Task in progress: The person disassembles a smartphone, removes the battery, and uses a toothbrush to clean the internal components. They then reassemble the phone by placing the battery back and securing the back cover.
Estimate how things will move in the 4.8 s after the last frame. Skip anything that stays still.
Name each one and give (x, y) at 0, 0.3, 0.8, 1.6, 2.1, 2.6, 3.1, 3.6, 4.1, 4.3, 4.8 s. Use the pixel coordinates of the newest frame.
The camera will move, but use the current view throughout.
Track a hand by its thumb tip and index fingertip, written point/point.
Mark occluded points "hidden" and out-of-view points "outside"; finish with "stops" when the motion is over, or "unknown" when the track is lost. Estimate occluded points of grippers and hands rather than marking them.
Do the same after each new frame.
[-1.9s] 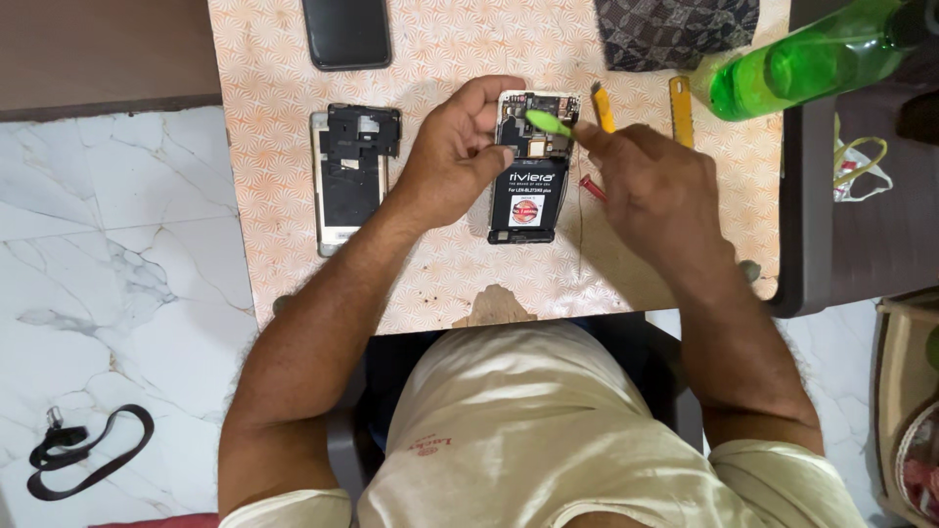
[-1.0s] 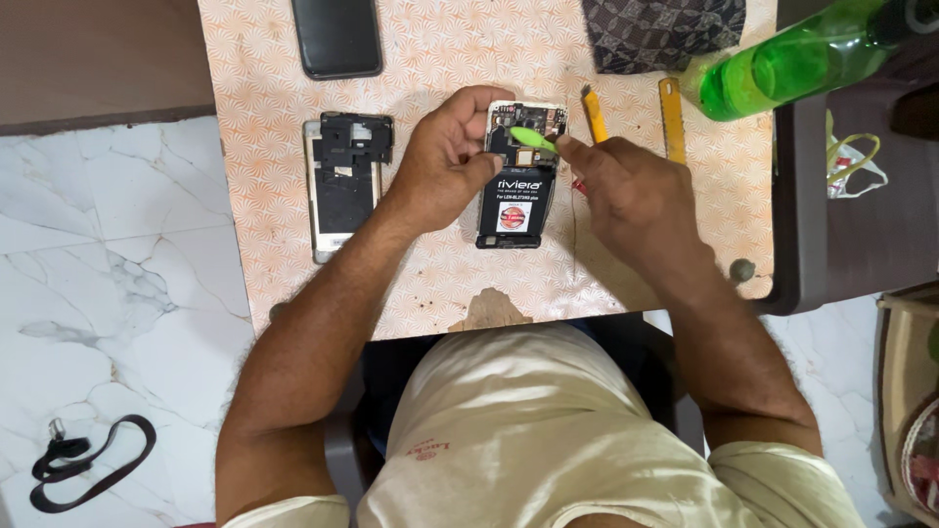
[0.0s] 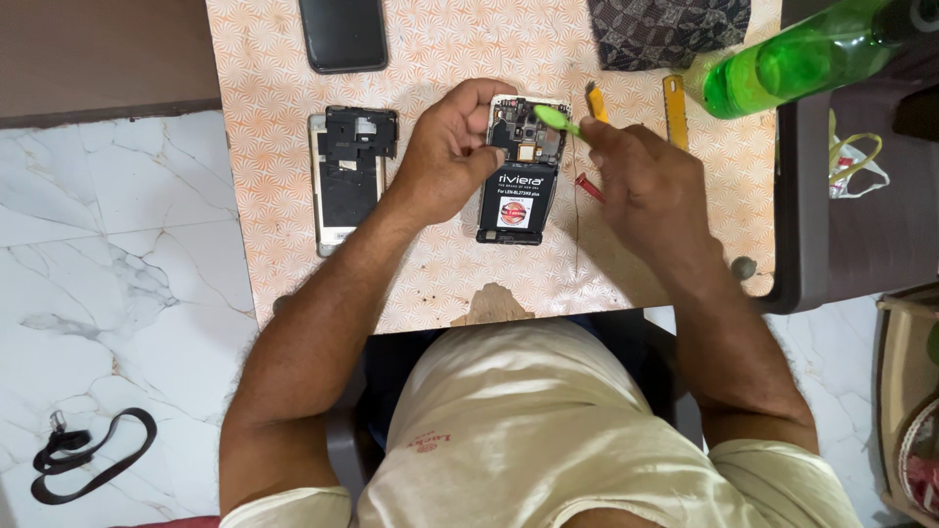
green toothbrush: (572, 128) (590, 127) (583, 124) (585, 154) (577, 156) (701, 135) (659, 147) (654, 171) stops
left hand: (496, 151)/(517, 93) (494, 150)/(512, 89) (493, 148)/(511, 86) (494, 146)/(509, 86) (494, 144)/(507, 82) (495, 145)/(511, 85) (495, 147)/(512, 87) (495, 146)/(512, 87) (502, 136)/(511, 96) (492, 102)/(488, 76) (458, 86)/(454, 103)
right hand: (602, 148)/(589, 123) (610, 150)/(608, 120) (611, 149)/(601, 119) (609, 175)/(600, 144) (609, 178)/(589, 150) (705, 152)/(709, 136) (665, 155)/(670, 146) (531, 157)/(545, 120) (529, 158)/(540, 130) (527, 162)/(538, 132) (527, 147)/(539, 103)

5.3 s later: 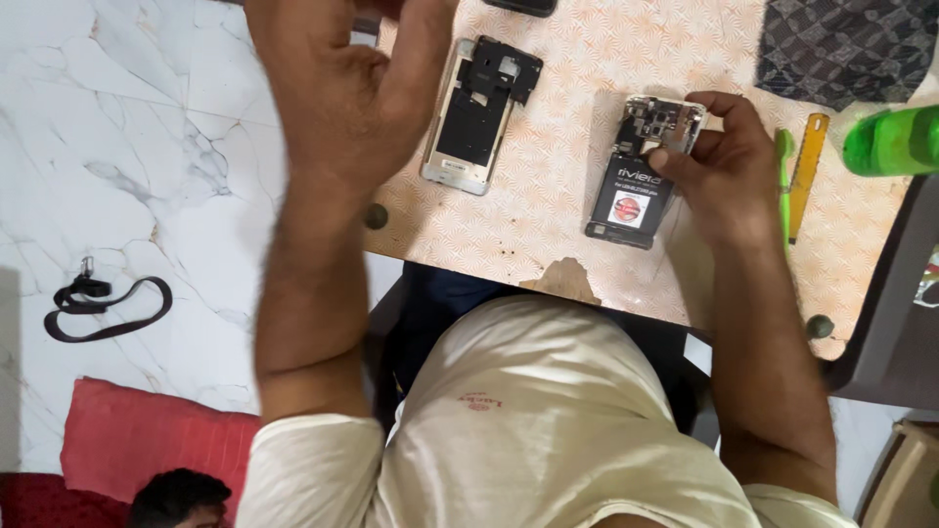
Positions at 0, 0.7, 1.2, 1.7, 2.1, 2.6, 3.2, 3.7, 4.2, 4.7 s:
opened smartphone with Riviera battery: (641, 172) (629, 176) (626, 181) (647, 182) (647, 182) (626, 178) (629, 171) (624, 176) (618, 173) (617, 173)
black plastic motherboard cover: (503, 69) (519, 70) (509, 70) (546, 66) (628, 122) (694, 78) (726, 59) (722, 65) (725, 73) (716, 81)
left hand: outside/(423, 7) (484, 81)/(522, 41) (474, 84)/(523, 43) (523, 93)/(577, 27) (611, 146)/(692, 53) (633, 128)/(618, 61) (672, 171)/(640, 55) (670, 155)/(628, 68) (662, 160)/(631, 88) (648, 160)/(628, 100)
right hand: (658, 151)/(687, 102) (639, 160)/(671, 110) (656, 158)/(699, 106) (649, 151)/(679, 100) (661, 120)/(665, 85) (757, 100)/(759, 89) (790, 78)/(807, 56) (782, 82)/(805, 56) (796, 79)/(798, 88) (796, 86)/(790, 107)

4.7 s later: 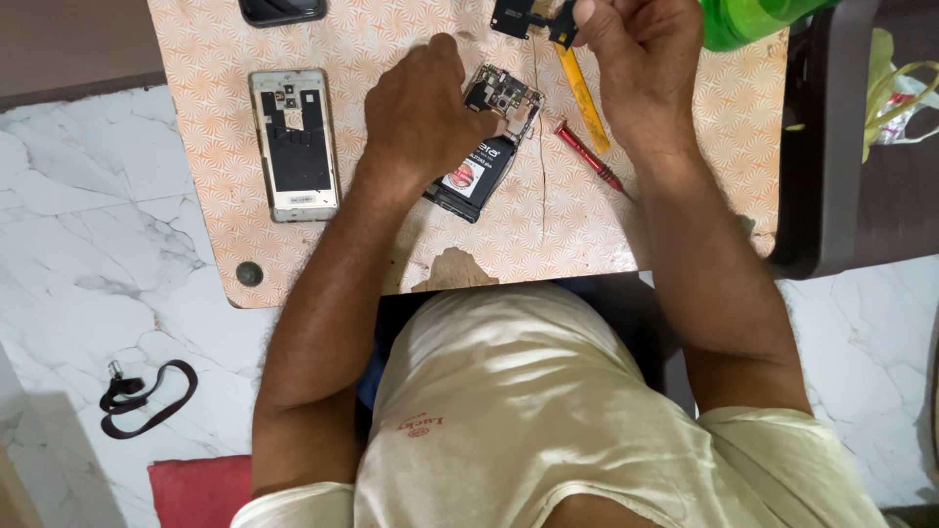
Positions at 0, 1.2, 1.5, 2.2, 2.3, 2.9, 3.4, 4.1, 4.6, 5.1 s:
black plastic motherboard cover: (534, 15) (486, 79) (485, 60) (472, 60) (467, 55) (471, 14) (453, 18) (469, 107) (463, 100) (460, 99)
left hand: (500, 126)/(452, 76) (457, 211)/(440, 135) (465, 219)/(441, 152) (469, 196)/(434, 103) (472, 169)/(440, 93) (467, 165)/(461, 110) (463, 162)/(470, 106) (450, 163)/(473, 89) (447, 130)/(463, 81) (442, 133)/(459, 88)
right hand: outside/(591, 21) (512, 87)/(522, 75) (513, 63)/(525, 61) (498, 49)/(502, 54) (498, 44)/(502, 49) (518, 8)/(506, 24) (502, 9)/(500, 25) (500, 86)/(500, 56) (488, 93)/(489, 56) (492, 131)/(484, 58)

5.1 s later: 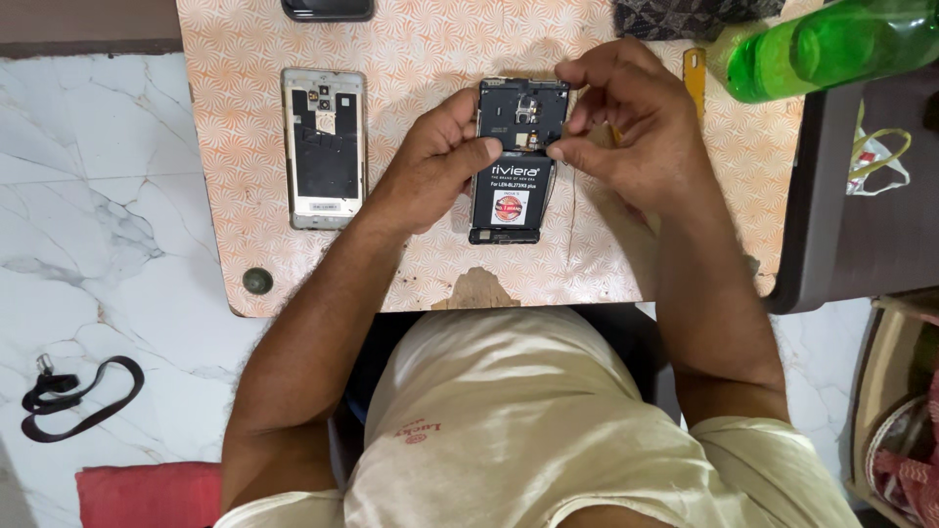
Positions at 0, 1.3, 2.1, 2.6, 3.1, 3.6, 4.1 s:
black plastic motherboard cover: (522, 116) (524, 119) (528, 128) stops
left hand: (497, 145)/(517, 103) (501, 147)/(520, 104) (512, 151)/(514, 139) (514, 152)/(508, 146) (501, 192)/(520, 133) (494, 196)/(518, 119) (499, 173)/(513, 117)
right hand: (551, 151)/(561, 81) (553, 140)/(555, 75) (559, 141)/(558, 108) (558, 136)/(562, 116) (567, 134)/(566, 110) stops

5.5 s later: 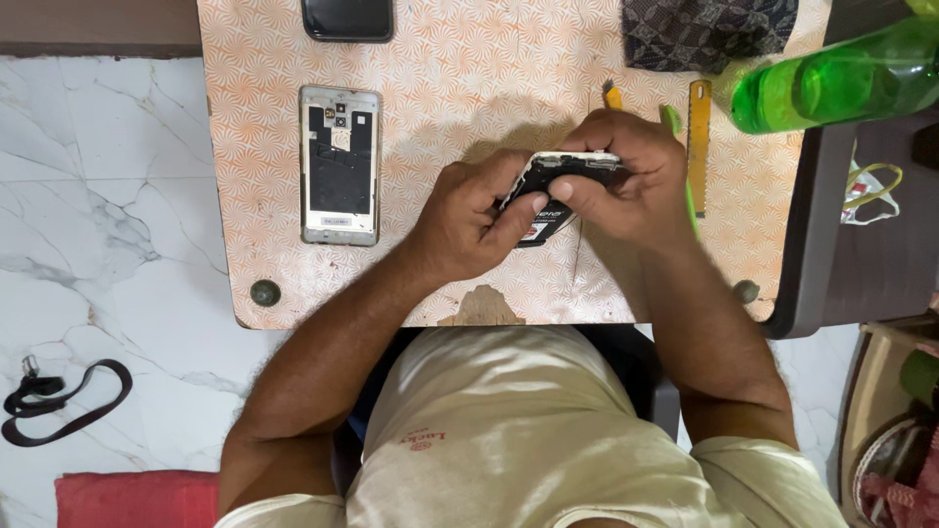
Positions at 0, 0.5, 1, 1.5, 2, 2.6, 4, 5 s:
opened smartphone with Riviera battery: (549, 202) (555, 204) (559, 208) (561, 217) (572, 249) (551, 232) (564, 216) (568, 208)
black plastic motherboard cover: (569, 172) (567, 179) (575, 187) (576, 185) (579, 213) (566, 195) (582, 181) (580, 171)
left hand: (542, 198)/(539, 177) (546, 202)/(545, 181) (548, 198)/(546, 172) (550, 182)/(546, 168) (555, 185)/(560, 178) (550, 159)/(562, 162) (570, 167)/(565, 156) (579, 183)/(571, 143)
right hand: (557, 184)/(569, 159) (556, 184)/(568, 174) (555, 192)/(564, 180) (566, 184)/(577, 184) (571, 194)/(575, 196) (564, 164)/(567, 167) (583, 155)/(588, 159) (585, 154)/(581, 158)

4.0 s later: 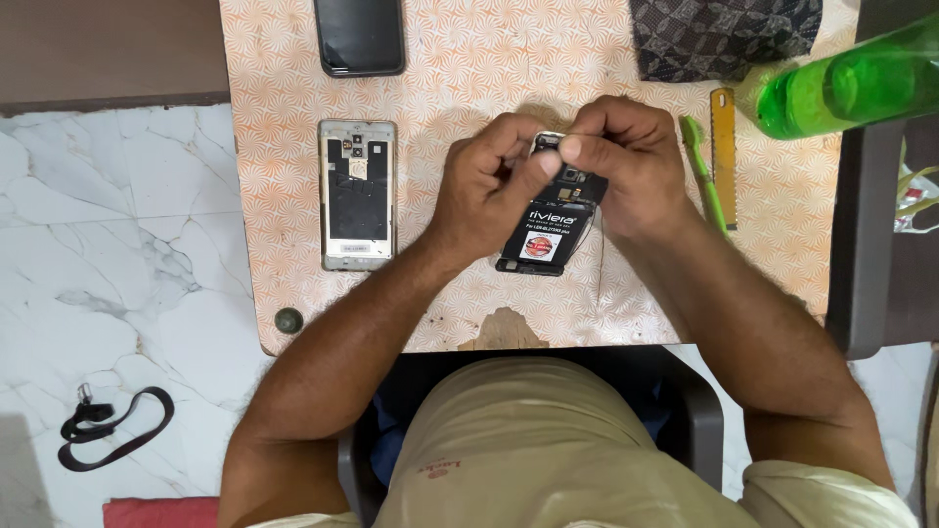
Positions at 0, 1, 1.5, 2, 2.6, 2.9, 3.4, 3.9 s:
black plastic motherboard cover: (569, 172) (566, 162) (566, 163) (557, 152) (556, 151) (554, 153) (555, 154) (559, 163)
left hand: (555, 157)/(552, 150) (565, 173)/(555, 135) (566, 175)/(556, 139) (555, 162)/(542, 129) (553, 160)/(539, 125) (554, 163)/(541, 126) (555, 163)/(541, 131) (563, 171)/(549, 141)
right hand: (568, 146)/(574, 151) (570, 146)/(569, 151) (575, 144)/(577, 150) (578, 142)/(573, 146) (585, 133)/(579, 143) (582, 133)/(577, 143) (582, 135)/(576, 144) (562, 145)/(569, 160)

